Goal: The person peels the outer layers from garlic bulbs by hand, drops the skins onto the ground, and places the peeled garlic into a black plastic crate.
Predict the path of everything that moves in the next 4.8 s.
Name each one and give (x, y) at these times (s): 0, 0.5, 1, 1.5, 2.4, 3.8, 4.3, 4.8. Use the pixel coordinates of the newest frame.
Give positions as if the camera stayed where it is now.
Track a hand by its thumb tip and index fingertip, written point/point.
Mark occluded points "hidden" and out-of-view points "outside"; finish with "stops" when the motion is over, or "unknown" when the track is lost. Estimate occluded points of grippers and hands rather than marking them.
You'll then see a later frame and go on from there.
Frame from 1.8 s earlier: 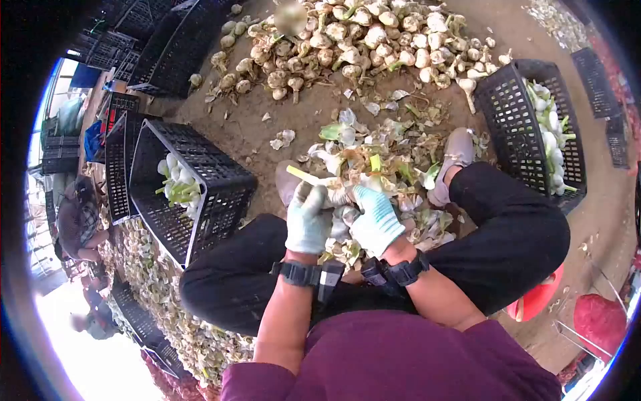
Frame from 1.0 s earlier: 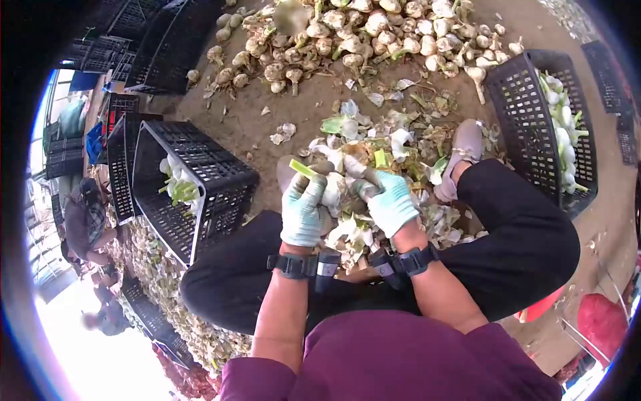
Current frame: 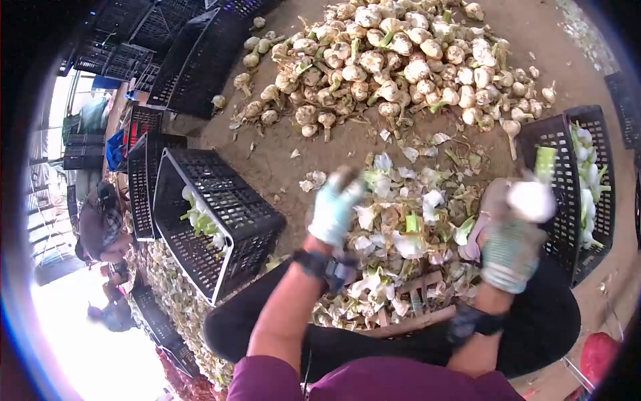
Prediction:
garlic bulb with thin stem: (327, 120) (328, 124) (393, 248) (379, 280) (359, 286) (337, 296) (349, 300) (310, 295)
left hand: (361, 184)/(358, 171) (330, 132)/(323, 113) (408, 267)/(399, 227) (378, 293)/(386, 265) (347, 279)/(360, 268) (288, 268)/(327, 277) (330, 280)/(354, 272) (270, 266)/(290, 294)
right hand: (523, 215)/(528, 189) (462, 198)/(439, 197) (413, 243)/(412, 237) (405, 274)/(404, 266) (407, 268)/(407, 257) (375, 298)/(378, 283) (369, 305)/(363, 286) (366, 301)/(363, 276)

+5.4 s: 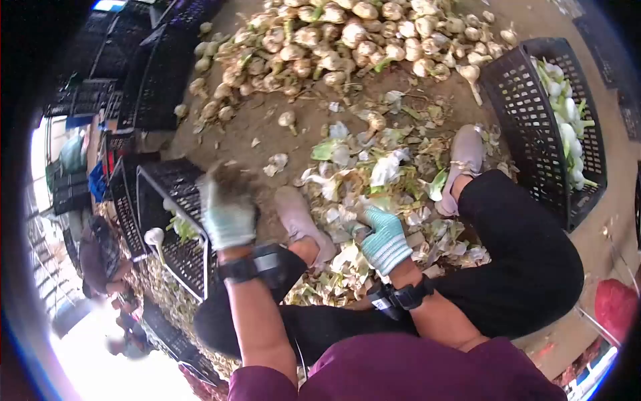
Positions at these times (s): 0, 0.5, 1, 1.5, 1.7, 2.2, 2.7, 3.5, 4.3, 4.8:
garlic bulb with thick green stem: (376, 121) (375, 132) (352, 225) (338, 256) (322, 256) (319, 266) (331, 261) (334, 255) (328, 263) (325, 257)
left hand: (205, 182)/(227, 163) (381, 132)/(376, 127) (366, 241)/(361, 209) (328, 267)/(334, 237) (325, 267)/(321, 236) (319, 278)/(316, 249) (308, 262)/(329, 237) (319, 269)/(322, 232) (334, 285)/(327, 250) (321, 271)/(312, 246)
right hand: (353, 226)/(349, 215) (407, 178)/(402, 176) (368, 217)/(369, 215) (368, 237)/(365, 228) (378, 233)/(372, 222) (375, 227)/(372, 215) (340, 262)/(337, 247) (360, 246)/(355, 238) (342, 262)/(334, 246) (344, 259)/(343, 245)

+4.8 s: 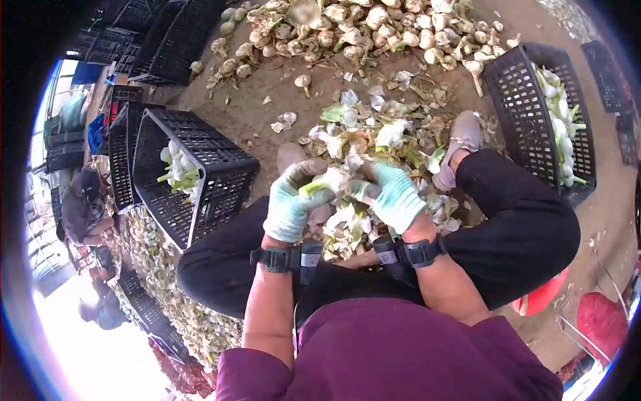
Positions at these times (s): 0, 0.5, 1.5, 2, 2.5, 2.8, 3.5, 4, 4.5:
garlic bulb with thick green stem: (334, 183) (333, 181) (313, 185) (348, 165) (429, 106) hidden hidden hidden hidden
small garlic bulb: (302, 81) (302, 81) (302, 81) (302, 81) (298, 80) (312, 98) (368, 160) (365, 166) (351, 171)
left hand: (330, 194)/(324, 168) (329, 193)/(320, 169) (297, 192)/(302, 171) (329, 163)/(336, 142) (302, 88)/(303, 72) (315, 99)/(316, 88) (381, 177)/(375, 149) (361, 167)/(364, 148) (337, 164)/(342, 151)
right hand: (354, 184)/(353, 173) (355, 184)/(354, 179) (379, 173)/(381, 167) (342, 180)/(348, 147) (427, 124)/(430, 118) (401, 124)/(401, 121) (393, 163)/(390, 153) (389, 165)/(384, 151) (380, 174)/(376, 160)

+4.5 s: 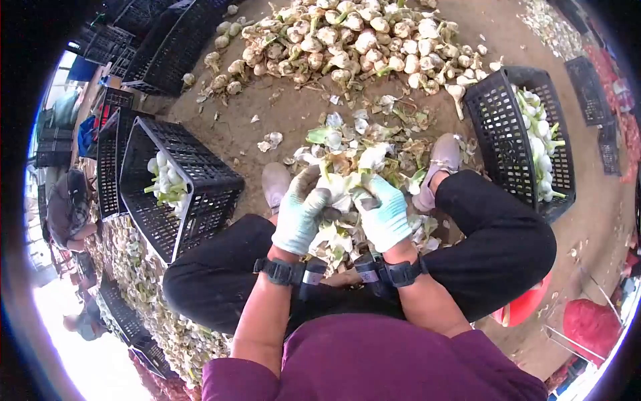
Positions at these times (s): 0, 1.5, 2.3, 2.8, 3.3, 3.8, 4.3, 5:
small garlic bulb: (335, 192) (361, 157) hidden hidden hidden hidden hidden hidden
garlic bulb with long green stem: (340, 76) (340, 76) (339, 98) hidden hidden hidden hidden (336, 192)
left hand: (322, 185)/(328, 172) (346, 153)/(349, 144) (339, 85)/(337, 85) (369, 189)/(364, 158) (364, 207)/(359, 177) (366, 201)/(350, 161) (336, 179)/(335, 160) (352, 216)/(344, 166)
right hand: (363, 195)/(360, 182) (355, 178)/(362, 154) (401, 148)/(401, 148) (346, 155)/(349, 160) (341, 178)/(342, 174) (347, 169)/(347, 158) (344, 174)/(344, 162) (357, 193)/(355, 183)

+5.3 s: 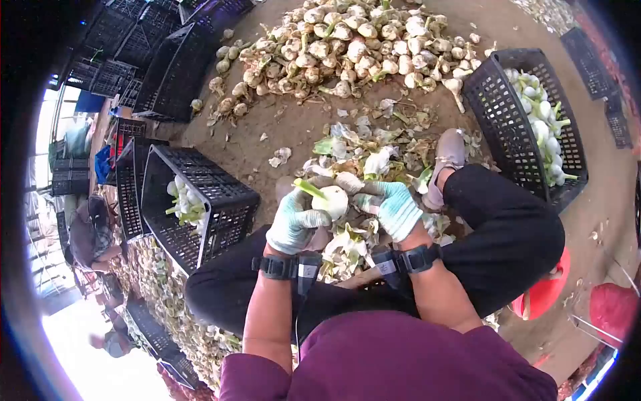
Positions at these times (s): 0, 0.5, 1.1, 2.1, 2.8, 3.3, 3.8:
garlic bulb with long green stem: (332, 202) (329, 201) (327, 211) (316, 212) (308, 216) (324, 214) (281, 217)
left hand: (332, 221)/(336, 182) (327, 198)/(322, 179) (318, 192)/(331, 189) (308, 192)/(317, 188) (293, 196)/(306, 193) (322, 198)/(320, 195) (263, 198)/(290, 190)
right hand: (358, 202)/(353, 195) (356, 203)/(361, 200) (349, 209)/(343, 200) (336, 215)/(333, 202) (344, 210)/(342, 204) (343, 212)/(347, 207) (336, 207)/(337, 196)

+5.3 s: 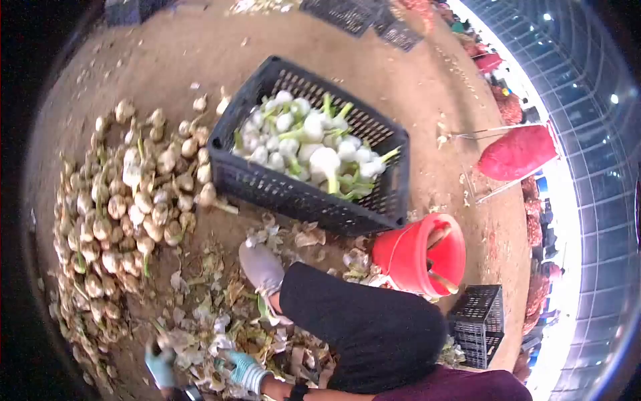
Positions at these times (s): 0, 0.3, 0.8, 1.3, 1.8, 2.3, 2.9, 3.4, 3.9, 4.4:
large garlic bulb with leafy stem: (165, 343) outside outside outside outside outside outside outside outside outside
left hand: (167, 348)/(157, 333) outside/(225, 396) outside outside outside outside outside outside outside outside
right hand: (219, 365)/(213, 354) (225, 390)/(227, 381) outside/(237, 400) outside (255, 400)/(252, 396) outside outside outside outside outside

